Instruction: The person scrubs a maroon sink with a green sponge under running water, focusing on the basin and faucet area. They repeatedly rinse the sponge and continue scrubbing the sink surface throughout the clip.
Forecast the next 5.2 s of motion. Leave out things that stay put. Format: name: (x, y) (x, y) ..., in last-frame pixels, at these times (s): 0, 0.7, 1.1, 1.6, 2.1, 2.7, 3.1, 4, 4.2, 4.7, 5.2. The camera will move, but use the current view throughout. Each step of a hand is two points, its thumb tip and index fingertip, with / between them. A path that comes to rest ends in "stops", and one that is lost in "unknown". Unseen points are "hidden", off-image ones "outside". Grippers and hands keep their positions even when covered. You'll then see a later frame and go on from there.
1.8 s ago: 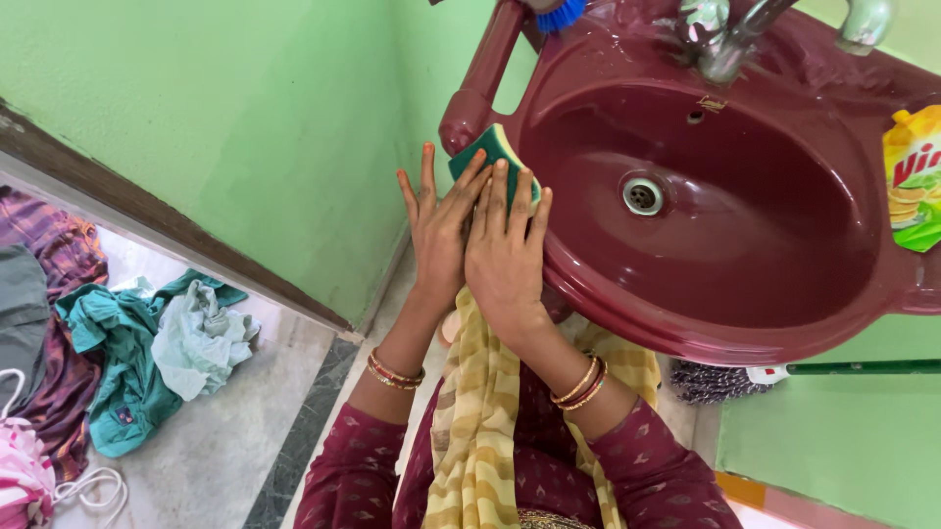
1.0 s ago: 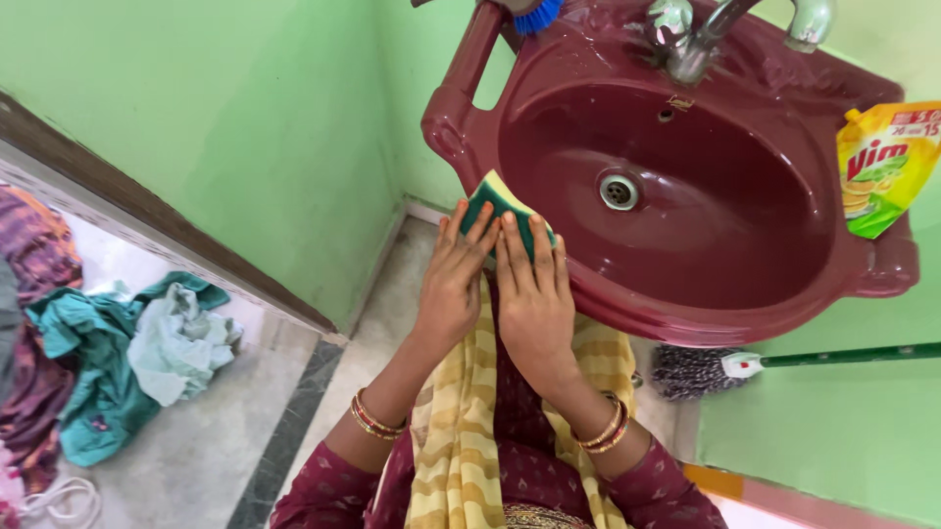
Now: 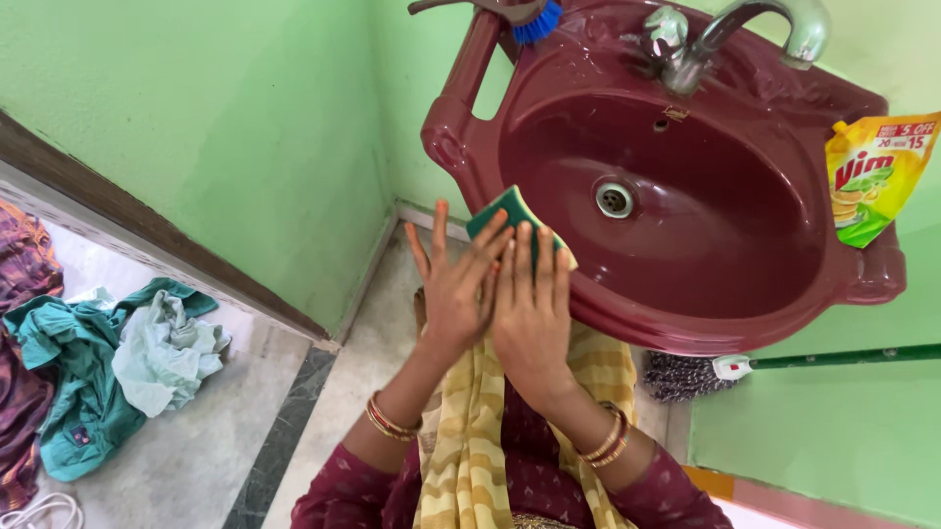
green and yellow sponge: (518, 228) (482, 158) (489, 164) (488, 176) (497, 206) (529, 252) (560, 290) (641, 342) (645, 345) (673, 350) (719, 359)
left hand: (494, 259)/(506, 228) (474, 191)/(475, 158) (473, 194)/(480, 165) (472, 202)/(479, 179) (482, 238)/(491, 210) (516, 286)/(518, 260) (545, 322)/(547, 294) (608, 359)/(626, 343) (597, 370)/(624, 343) (630, 374)/(653, 343) (657, 404)/(692, 364)
right hand: (504, 281)/(518, 240) (472, 210)/(484, 166) (476, 206)/(489, 177) (476, 217)/(487, 194) (496, 260)/(497, 220) (528, 307)/(526, 270) (560, 333)/(558, 302) (647, 374)/(634, 347) (653, 375)/(638, 350) (667, 376)/(673, 356) (704, 390)/(740, 364)

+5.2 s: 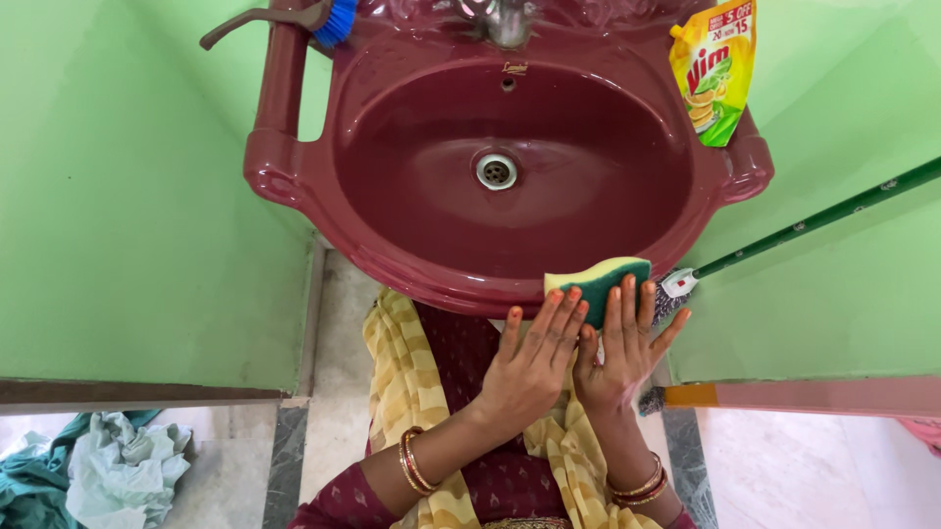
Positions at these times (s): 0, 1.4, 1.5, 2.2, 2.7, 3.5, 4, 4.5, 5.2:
green and yellow sponge: (597, 288) (729, 187) (729, 188) (711, 226) (670, 267) (684, 231) (716, 182) (708, 203) (636, 268)
left hand: (563, 349)/(574, 303) (718, 260)/(734, 206) (714, 259)/(735, 209) (684, 301)/(706, 248) (625, 341)/(648, 284) (660, 309)/(679, 252) (703, 262)/(717, 209) (679, 293)/(702, 238) (588, 359)/(604, 297)
right hand: (593, 322)/(616, 285) (738, 223)/(744, 185) (742, 225)/(743, 188) (714, 264)/(727, 223) (652, 309)/(680, 268) (679, 275)/(696, 229) (723, 224)/(721, 180) (709, 253)/(716, 204) (599, 318)/(634, 274)

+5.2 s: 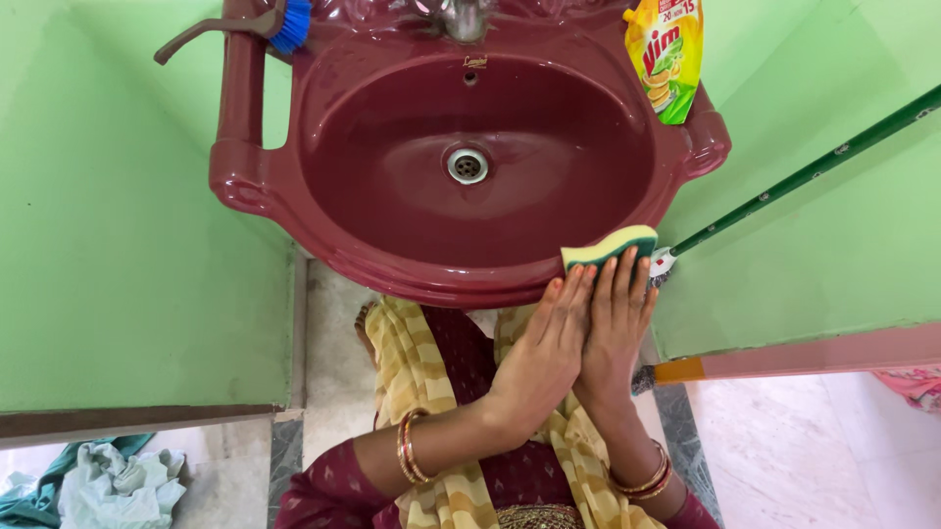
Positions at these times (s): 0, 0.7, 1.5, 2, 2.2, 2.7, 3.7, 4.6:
green and yellow sponge: (610, 253) (658, 217) (681, 185) (637, 244) (603, 262) (558, 279) (468, 286) (300, 210)
left hand: (570, 345)/(581, 283) (642, 300)/(650, 243) (663, 279)/(676, 221) (604, 331)/(615, 274) (568, 350)/(574, 294) (533, 348)/(535, 301) (442, 333)/(441, 297) (328, 247)/(287, 219)
right hand: (578, 305)/(608, 258) (653, 260)/(667, 213) (684, 234)/(687, 187) (622, 289)/(637, 242) (582, 306)/(599, 265) (547, 327)/(559, 281) (479, 318)/(459, 281) (351, 198)/(290, 199)

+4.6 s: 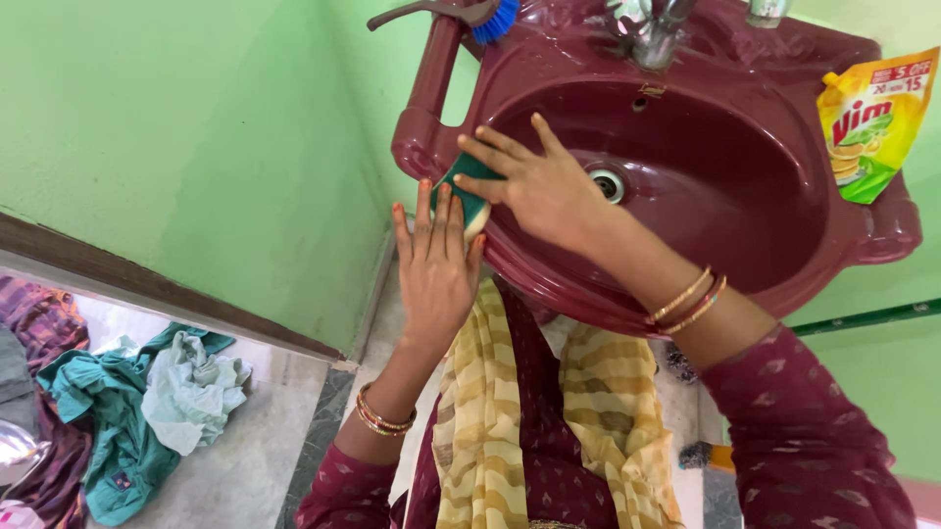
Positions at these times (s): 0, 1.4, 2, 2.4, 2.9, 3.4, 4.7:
green and yellow sponge: (465, 191) (560, 56) (598, 43) (598, 42) (600, 33) (586, 39) (527, 78)
left hand: (479, 234)/(452, 196) (541, 124)/(537, 86) (576, 93)/(582, 43) (580, 91)/(589, 41) (587, 76)/(601, 26) (585, 72)/(575, 42) (553, 84)/(524, 65)
right hand: (512, 194)/(458, 178) (580, 87)/(553, 54) (612, 70)/(608, 34) (608, 91)/(607, 55) (616, 86)/(613, 47) (614, 99)/(600, 54) (571, 106)/(565, 72)

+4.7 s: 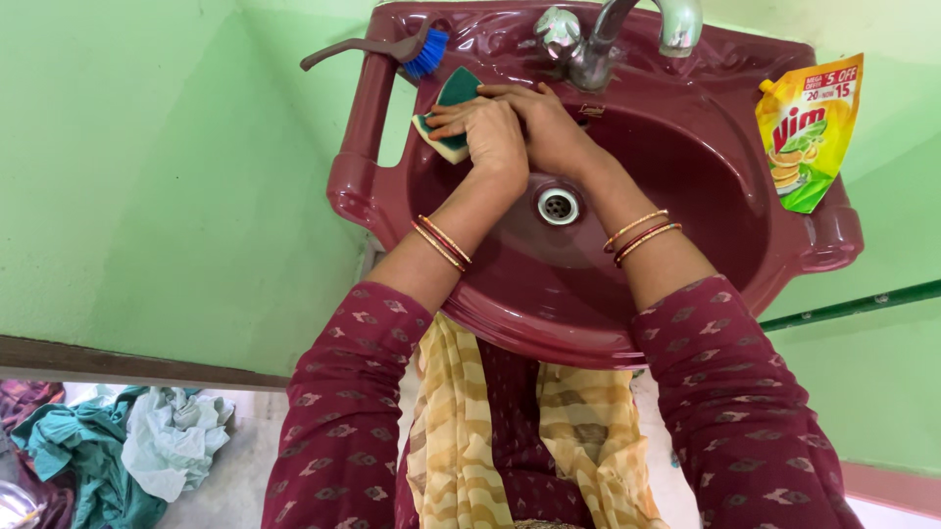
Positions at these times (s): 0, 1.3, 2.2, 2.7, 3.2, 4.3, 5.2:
green and yellow sponge: (451, 113) (521, 67) (472, 83) (467, 88) (455, 111) (521, 80) (508, 66)
scrub brush with blue bristles: (403, 50) (403, 50) (403, 50) (402, 57) (394, 68) stops
left hand: (481, 114)/(450, 99) (519, 102)/(523, 51) (497, 101)/(477, 70) (494, 108)/(475, 70) (480, 110)/(454, 87) (521, 138)/(522, 70) (513, 108)/(514, 58)
right hand: (495, 138)/(485, 105) (541, 110)/(538, 66) (522, 139)/(501, 82) (521, 129)/(497, 82) (504, 141)/(486, 86) (554, 117)/(542, 90) (545, 131)/(529, 70)

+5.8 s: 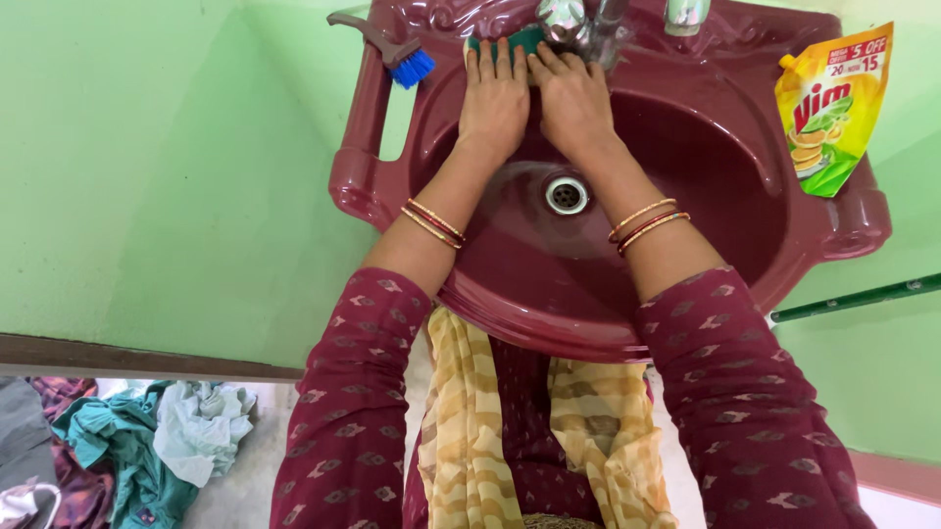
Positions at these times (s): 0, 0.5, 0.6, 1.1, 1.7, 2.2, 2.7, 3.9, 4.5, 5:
green and yellow sponge: (507, 51) (458, 96) (455, 94) (447, 112) (476, 81) (524, 57) (562, 80) (667, 62) (666, 58) (696, 79)
left hand: (515, 93)/(515, 46) (488, 108)/(466, 79) (485, 104)/(464, 74) (483, 118)/(455, 94) (506, 96)/(485, 69) (530, 86)/(527, 57) (572, 115)/(569, 83) (656, 108)/(662, 53) (661, 91)/(658, 48) (682, 148)/(693, 66)
right hand: (553, 103)/(531, 54) (498, 129)/(482, 86) (502, 116)/(486, 84) (488, 138)/(470, 106) (521, 104)/(506, 77) (556, 82)/(549, 76) (594, 99)/(596, 91) (675, 92)/(676, 66) (683, 72)/(671, 49) (717, 117)/(711, 74)

